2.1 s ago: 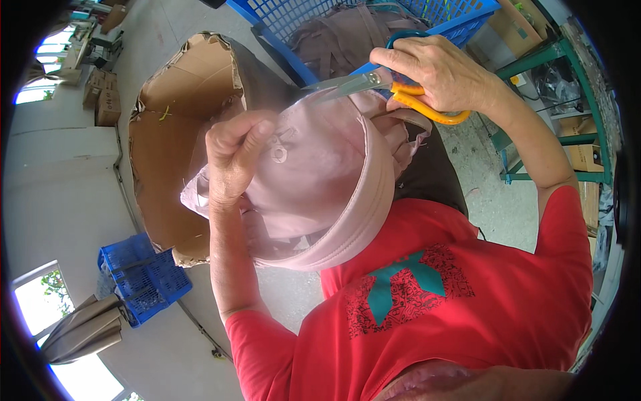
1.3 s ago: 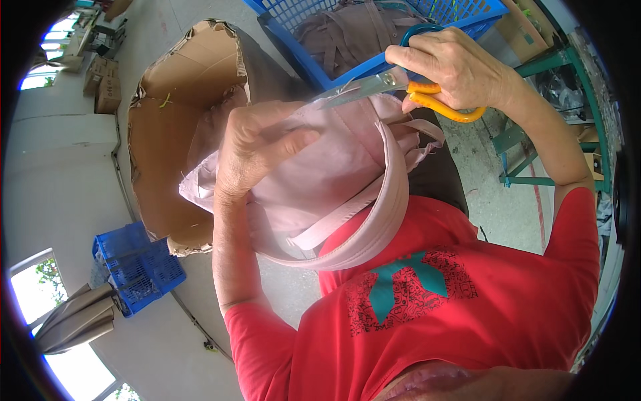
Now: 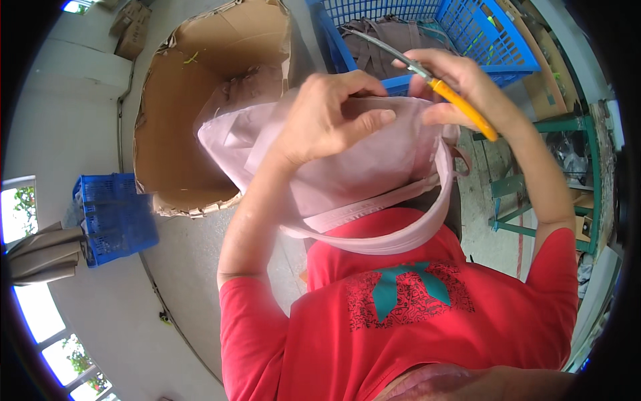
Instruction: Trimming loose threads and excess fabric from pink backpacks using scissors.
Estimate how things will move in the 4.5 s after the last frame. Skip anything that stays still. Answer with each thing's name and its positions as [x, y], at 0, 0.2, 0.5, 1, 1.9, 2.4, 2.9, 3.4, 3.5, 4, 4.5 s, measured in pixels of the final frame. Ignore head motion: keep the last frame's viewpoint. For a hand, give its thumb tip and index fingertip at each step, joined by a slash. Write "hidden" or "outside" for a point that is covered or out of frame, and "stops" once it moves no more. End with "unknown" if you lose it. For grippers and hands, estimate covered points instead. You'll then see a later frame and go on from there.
scissors with yellow and teal handles: [432, 81] [429, 88] [440, 91] [459, 104] [442, 109] [429, 107] [463, 96] [488, 118] [476, 96] [353, 96] [454, 40]
pink backpack: [340, 160] [343, 151] [347, 151] [345, 148] [349, 159] [337, 158] [333, 153] [343, 161] [360, 156] [374, 174] [316, 128]
left hand: [382, 119]/[369, 102] [278, 87]/[246, 60] [267, 110]/[233, 85] [147, 130]/[139, 129] [250, 119]/[244, 109] [249, 122]/[246, 111] [344, 111]/[291, 22] [249, 119]/[249, 112] [277, 114]/[270, 103] [304, 125]/[291, 111] [192, 149]/[187, 137]
right hand: [417, 117]/[406, 69] [420, 122]/[400, 84] [430, 121]/[413, 89] [447, 130]/[436, 99] [446, 150]/[438, 81] [435, 142]/[439, 98] [446, 124]/[429, 78] [484, 157]/[458, 95] [463, 145]/[445, 73] [381, 158]/[345, 83] [477, 71]/[427, 41]

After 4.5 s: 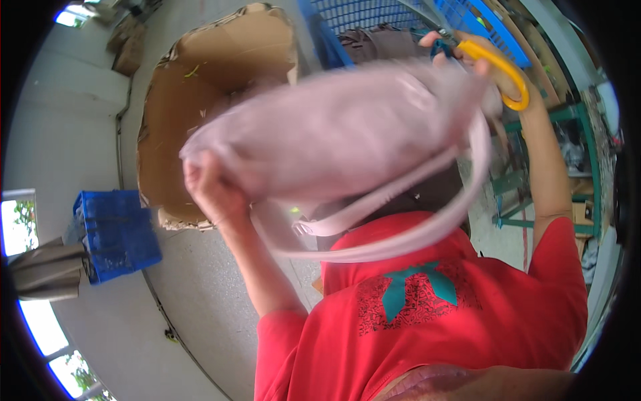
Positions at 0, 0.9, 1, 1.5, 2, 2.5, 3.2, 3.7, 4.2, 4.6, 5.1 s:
scissors with yellow and teal handles: [459, 44] outside [432, 33] [449, 110] [407, 82] [404, 79] [394, 69] [395, 65] [388, 70] [387, 74] [395, 73]
pink backpack: [335, 130] [338, 105] [326, 105] [304, 118] [305, 112] [308, 112] [311, 110] [321, 116] [325, 121] [329, 124] [332, 127]
left hand: [206, 155]/[200, 143] [365, 45]/[337, 7] [284, 37]/[268, 23] [239, 56]/[235, 42] [241, 52]/[237, 44] [246, 58]/[243, 47] [254, 71]/[245, 56] [273, 83]/[262, 66] [280, 89]/[266, 66] [292, 97]/[279, 63] [313, 95]/[297, 67]
right hand: [482, 71]/[432, 47] [402, 21]/[383, 1] [425, 86]/[414, 57] [434, 148]/[441, 81] [404, 117]/[405, 58] [393, 110]/[407, 67] [383, 110]/[398, 56] [387, 114]/[389, 51] [384, 121]/[382, 65] [381, 118]/[385, 66] [390, 114]/[399, 65]

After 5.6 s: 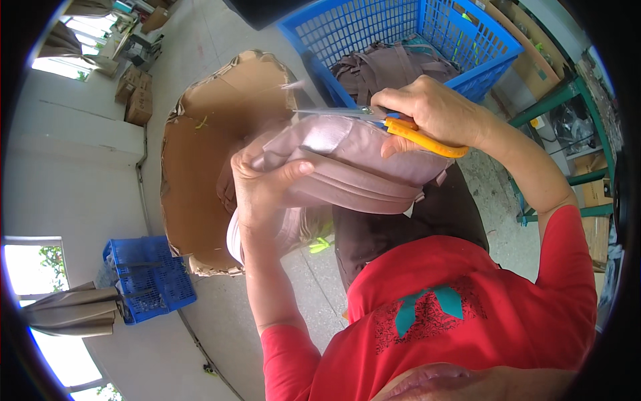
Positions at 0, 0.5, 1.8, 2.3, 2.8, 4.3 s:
scissors with yellow and teal handles: [385, 118] [439, 113] [454, 157] [446, 118] [523, 17] [392, 94]
pink backpack: [343, 165] [321, 149] [310, 169] [321, 141] [412, 88] [412, 88]
pink backpack: hidden hidden hidden hidden [277, 182] [173, 178]
left hand: [317, 167]/[299, 129] [226, 136]/[213, 110] [188, 141]/[192, 126] [196, 112]/[193, 101] unknown
right hand: [396, 160]/[380, 108] [430, 150]/[415, 114] [449, 192]/[439, 143] [432, 142]/[424, 104] [513, 2]/[514, 2] [380, 112]/[375, 76]

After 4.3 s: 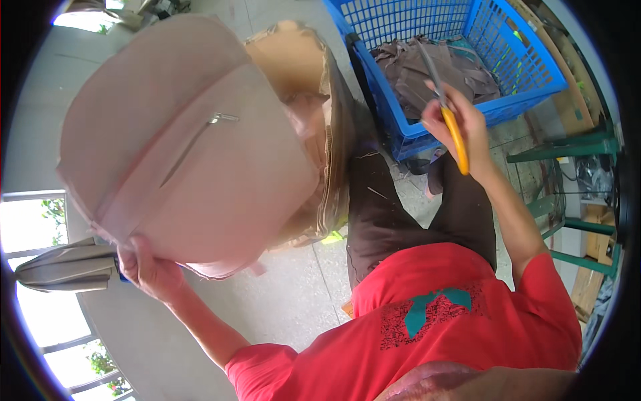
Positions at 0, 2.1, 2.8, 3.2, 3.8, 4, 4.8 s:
scissors with yellow and teal handles: [446, 108] [559, 160] [475, 185] [407, 245] [478, 206] stops
pink backpack: [190, 150] [330, 187] [317, 176] [313, 166] [323, 188] stops
left hand: [138, 239]/[135, 225] [165, 144]/[169, 126] [234, 158]/[231, 140] [234, 148]/[236, 130] [229, 171]/[240, 159] [233, 169]/[245, 161] [230, 179]/[231, 155]
right hand: [429, 123]/[431, 83] [527, 184]/[517, 144] [461, 203]/[474, 166] [407, 240]/[410, 213] [462, 224]/[483, 183] [459, 220]/[479, 181] [464, 224]/[480, 187]

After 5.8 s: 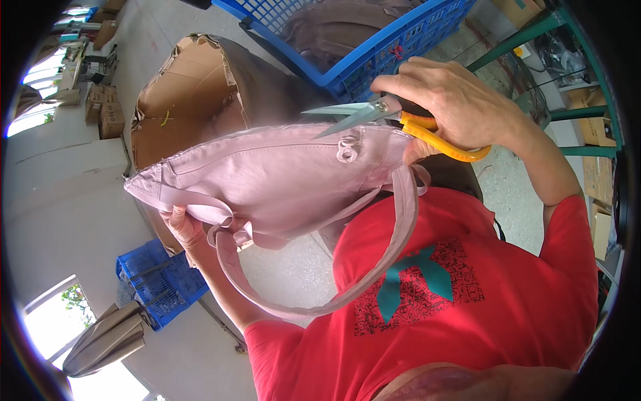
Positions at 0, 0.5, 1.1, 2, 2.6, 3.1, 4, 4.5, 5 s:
scissors with yellow and teal handles: [399, 112] [392, 117] [360, 114] [338, 118] [269, 93] [261, 100] [364, 38] [339, 62] [354, 210]
pink backpack: [280, 180] [282, 178] [281, 176] [281, 179] [284, 173] [298, 167] [248, 104] [285, 164] [269, 152]
left hand: [178, 202]/[170, 184] [183, 200]/[174, 179] [189, 201]/[179, 178] [196, 204]/[181, 175] [211, 191]/[201, 176] [222, 180]/[216, 165] [299, 201]/[275, 194] [162, 76]/[163, 34] [152, 131]/[152, 124]
right hand: [409, 161]/[387, 92] [394, 145]/[394, 106] [369, 153]/[365, 97] [345, 161]/[348, 114] [292, 163]/[255, 77] [281, 155]/[266, 94] [344, 70]/[328, 41] [350, 129]/[286, 87] [359, 209]/[340, 197]

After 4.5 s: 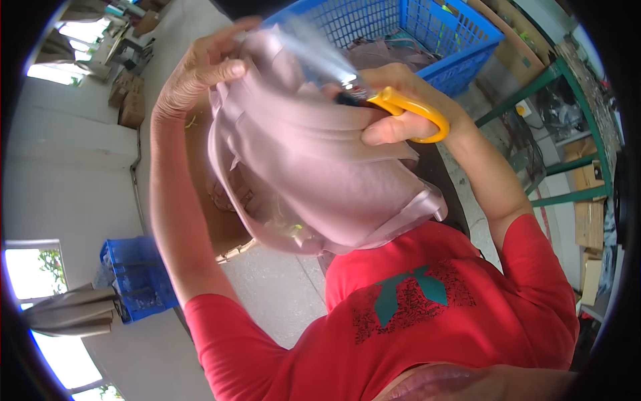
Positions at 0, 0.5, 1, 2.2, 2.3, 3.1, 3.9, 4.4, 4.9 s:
scissors with yellow and teal handles: [369, 94] [357, 221] [356, 131] [342, 150] [344, 152] [321, 146] [307, 120] [315, 116] [321, 101]
pink backpack: [316, 160] [292, 165] [293, 177] [288, 185] [288, 183] [287, 185] [296, 180] [297, 179] [306, 173]
left hand: [240, 70]/[242, 39] [198, 117]/[200, 112] [180, 148]/[180, 134] [180, 166]/[178, 153] [181, 165]/[179, 153] [195, 163]/[189, 145] [225, 145]/[221, 120] [241, 139]/[236, 125] [253, 130]/[250, 121]
right hand: [369, 141]/[331, 104] [362, 221]/[347, 208] [362, 172]/[343, 111] [344, 191]/[339, 142] [348, 194]/[338, 142] [325, 188]/[314, 133] [309, 164]/[307, 106] [313, 150]/[318, 104] [322, 133]/[326, 93]

